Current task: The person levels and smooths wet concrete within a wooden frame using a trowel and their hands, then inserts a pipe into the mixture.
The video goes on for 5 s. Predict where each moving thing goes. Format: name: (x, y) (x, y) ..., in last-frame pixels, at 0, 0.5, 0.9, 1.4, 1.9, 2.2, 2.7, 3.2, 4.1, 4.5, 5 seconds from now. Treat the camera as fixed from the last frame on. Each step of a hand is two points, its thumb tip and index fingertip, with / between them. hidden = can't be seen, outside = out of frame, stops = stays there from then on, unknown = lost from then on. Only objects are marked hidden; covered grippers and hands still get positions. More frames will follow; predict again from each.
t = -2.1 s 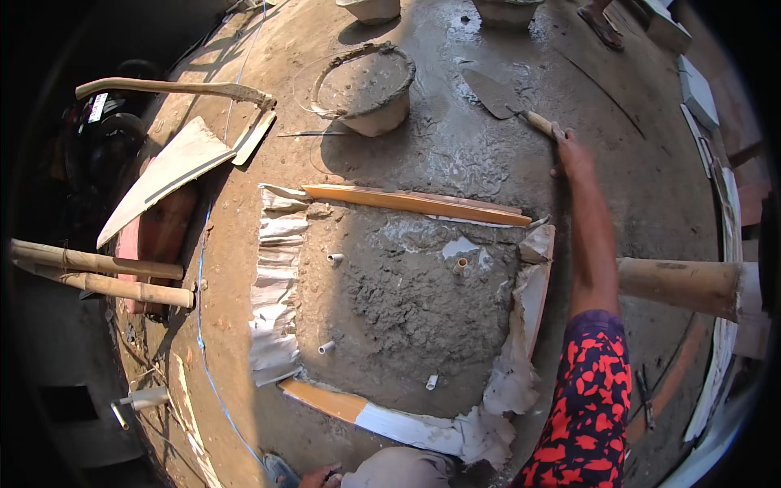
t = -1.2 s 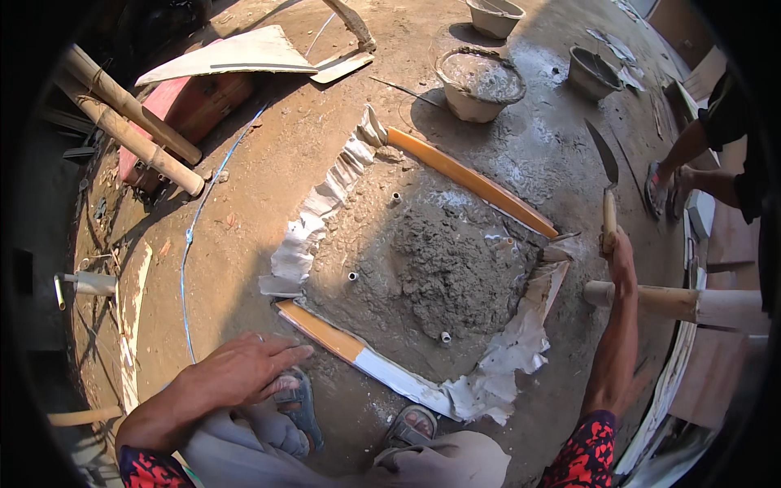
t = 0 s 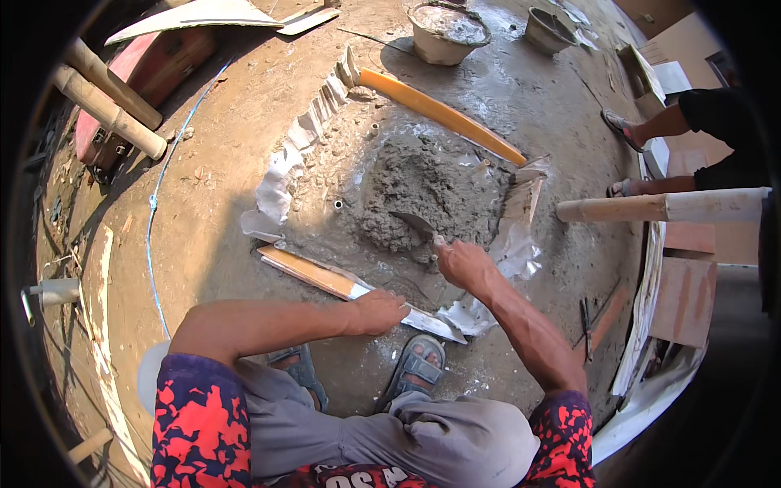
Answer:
steel trowel with wooden handle: (422, 227) (447, 186) (423, 186) (410, 212) (454, 202) (420, 227) (408, 212) (377, 260) (407, 268) (467, 214) (490, 251)
left hand: (392, 324)/(400, 312) (309, 299)/(313, 281) (306, 295)/(305, 284) (292, 288)/(294, 281) (298, 283)/(299, 278) (299, 279)/(300, 276) (300, 279)/(299, 277) (295, 279)/(294, 274) (293, 277)/(287, 269) stops
right hand: (444, 254)/(448, 258) (459, 216)/(464, 221) (447, 219)/(449, 218) (436, 248)/(438, 241) (457, 241)/(461, 234) (436, 270)/(437, 253) (426, 249)/(425, 232) (402, 300)/(399, 275) (437, 313)/(432, 290) (484, 244)/(486, 244) (509, 276)/(510, 276)

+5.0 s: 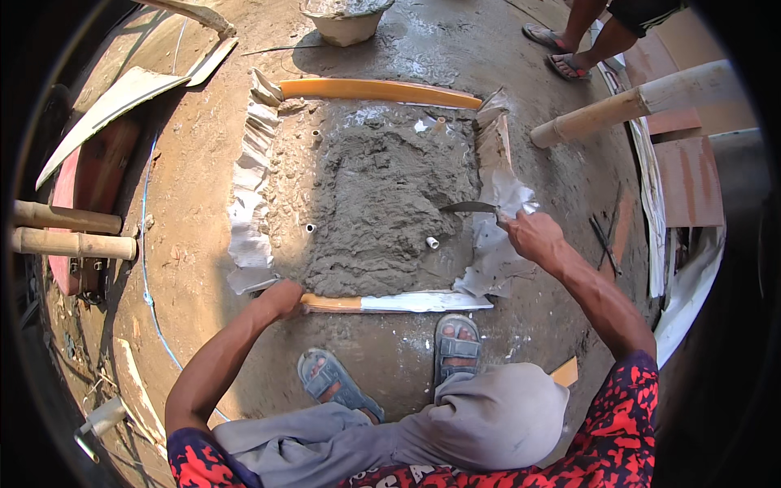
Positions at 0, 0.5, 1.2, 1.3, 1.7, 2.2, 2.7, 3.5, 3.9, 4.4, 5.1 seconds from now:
steel trowel with wooden handle: (480, 207) (468, 204) (484, 239) (473, 230) (485, 229) (484, 189) (359, 159) (468, 180) (451, 183) (467, 168) (449, 173)
left hand: (302, 309)/(296, 303) (311, 315)/(304, 303) (434, 250)/(434, 244) (429, 249)/(429, 245) (426, 237)/(424, 234) (429, 241)/(429, 239) (432, 243)/(431, 235) (431, 219)/(428, 210) (430, 128)/(431, 127) (433, 137)/(429, 133) (433, 134)/(427, 133)
right hand: (509, 226)/(510, 225) (502, 223)/(495, 212) (491, 295)/(496, 267) (489, 280)/(491, 257) (512, 282)/(508, 266) (503, 230)/(508, 224) (368, 184)/(370, 193) (473, 204)/(468, 214) (461, 205)/(458, 215) (469, 199)/(464, 209) (463, 197)/(459, 207)

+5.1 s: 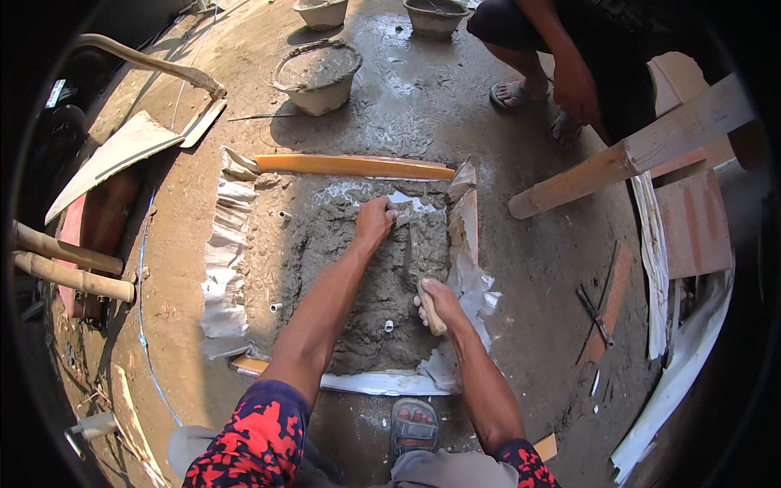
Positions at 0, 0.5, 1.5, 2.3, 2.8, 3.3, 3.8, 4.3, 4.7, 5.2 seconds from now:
steel trowel with wooden handle: (409, 256) (403, 278) (332, 253) (305, 337) (284, 345) (306, 338) (324, 347) (335, 342) (356, 342) (355, 339)
left hand: (396, 212)/(391, 211) (329, 225)/(321, 209) (281, 308)/(282, 297) (290, 302)/(284, 299) (286, 308)/(285, 302) (282, 307)/(280, 302) (283, 309)/(278, 307) (286, 303)/(283, 299) (284, 302)/(283, 303) (280, 304)/(283, 304)
right hand: (422, 282)/(419, 291) (415, 324)/(423, 306) (374, 285)/(363, 271) (340, 378)/(328, 357) (325, 371)/(313, 355) (347, 371)/(331, 349) (360, 375)/(347, 352) (367, 390)/(358, 360) (381, 397)/(383, 365) (382, 393)/(382, 361)

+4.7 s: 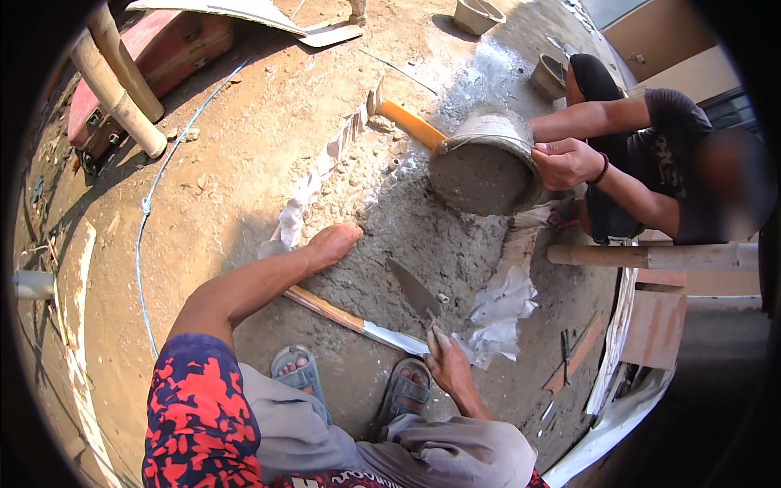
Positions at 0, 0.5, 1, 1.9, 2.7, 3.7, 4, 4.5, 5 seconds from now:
steel trowel with wooden handle: (422, 301) (423, 298) (428, 299) (457, 291) (431, 237) (442, 199) (457, 213) (421, 202) (419, 246)
left hand: (355, 240)/(351, 240) (354, 239)/(353, 241) (352, 238)/(352, 238) (341, 241)/(343, 233) (328, 257)/(322, 241) (346, 473)/(343, 427) (337, 454)/(338, 405) (315, 457)/(333, 404) (314, 463)/(329, 413)
right hand: (427, 357)/(438, 329) (430, 353)/(439, 326) (428, 341)/(439, 318) (444, 318)/(456, 305) (423, 245)/(426, 243) (441, 227)/(446, 218) (453, 234)/(446, 231) (439, 222)/(431, 227) (419, 292)/(425, 269)

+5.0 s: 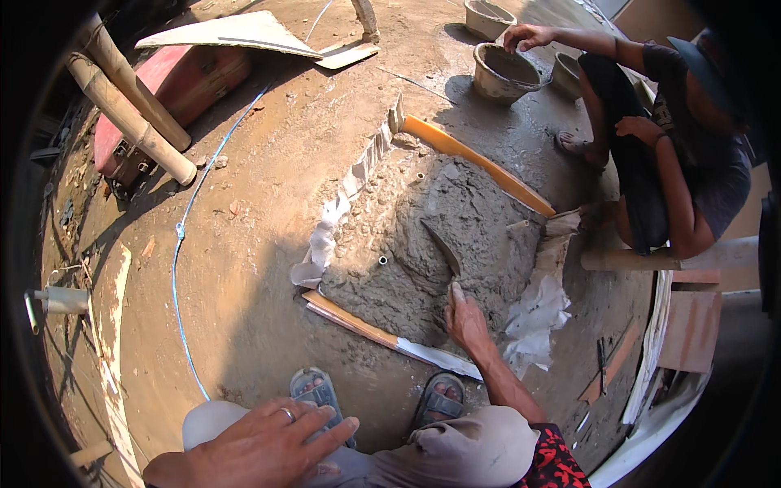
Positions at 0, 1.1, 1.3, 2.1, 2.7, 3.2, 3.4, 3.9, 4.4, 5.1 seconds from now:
steel trowel with wooden handle: (450, 260) (445, 314) (441, 312) (469, 320) (472, 258) (482, 264) (495, 260) (495, 224) (492, 210) (499, 207)
left hand: (334, 472)/(351, 426) (386, 256)/(389, 254) (384, 257)/(383, 249) (382, 263)/(384, 249) (378, 263)/(380, 252) (375, 262)/(377, 250) (376, 265)/(377, 254) (363, 272)/(364, 256) (515, 224)/(529, 218) (494, 232)/(509, 226)
right hand: (452, 306)/(457, 283) (479, 352)/(469, 328) (484, 346)/(470, 331) (500, 368)/(490, 348) (477, 297)/(483, 282) (488, 301)/(494, 286) (497, 288)/(499, 279) (495, 238)/(485, 237) (480, 253)/(474, 246) (479, 236)/(473, 231)

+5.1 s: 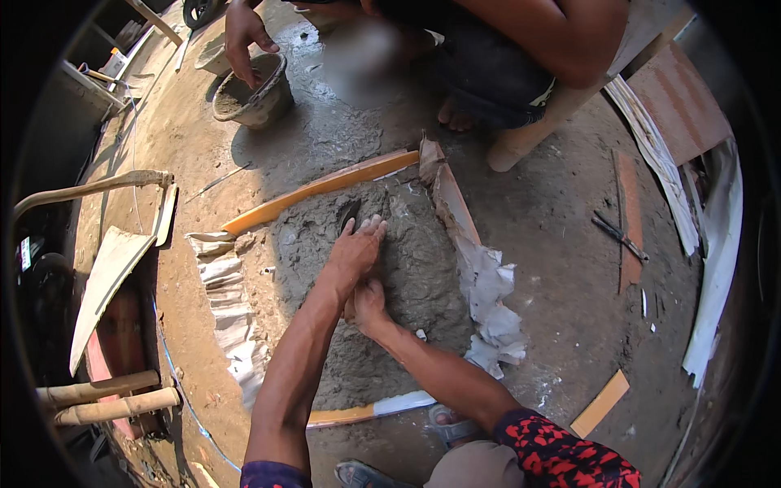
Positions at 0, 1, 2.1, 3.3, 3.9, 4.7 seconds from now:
steel trowel with wooden handle: (348, 224) (422, 248) (418, 235) (476, 355) (373, 296) (331, 308)
left hand: (370, 247)/(382, 222) (369, 251)/(373, 216) (370, 250)/(374, 219) (373, 244)/(381, 214) (297, 296)/(301, 259) (270, 391)/(245, 372)
right hand: (353, 275)/(348, 270) (433, 290)/(433, 263) (418, 273)/(428, 256) (491, 393)/(493, 369) (425, 325)/(411, 311) (377, 329)/(371, 315)

